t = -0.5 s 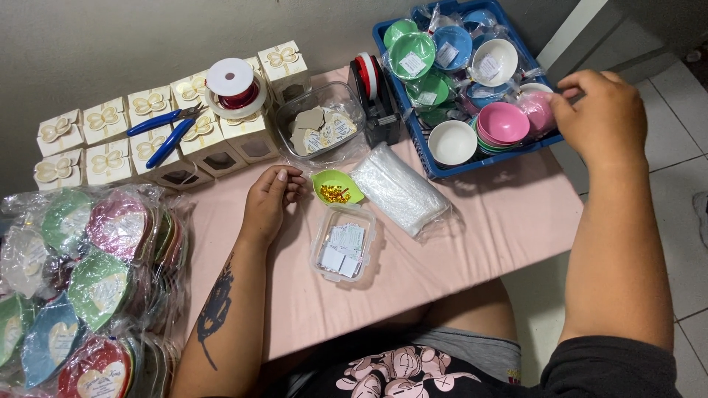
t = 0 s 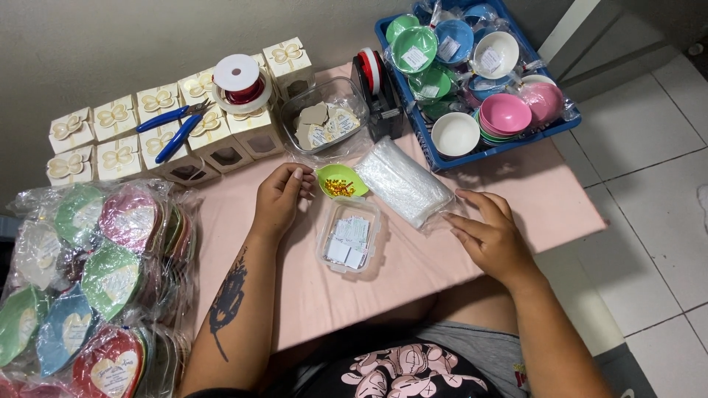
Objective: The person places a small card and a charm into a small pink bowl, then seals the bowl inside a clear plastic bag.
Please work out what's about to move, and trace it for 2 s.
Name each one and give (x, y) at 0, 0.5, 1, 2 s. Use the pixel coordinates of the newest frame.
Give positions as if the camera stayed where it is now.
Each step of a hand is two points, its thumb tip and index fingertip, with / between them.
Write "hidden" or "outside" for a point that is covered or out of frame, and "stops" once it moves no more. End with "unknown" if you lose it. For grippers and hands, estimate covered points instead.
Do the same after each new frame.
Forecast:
empty clear plastic bag: (404, 184) (404, 184) (404, 184) (381, 184)
right hand: (453, 227)/(446, 218) (441, 216)/(437, 216) (443, 223)/(441, 224) (409, 213)/(403, 209)

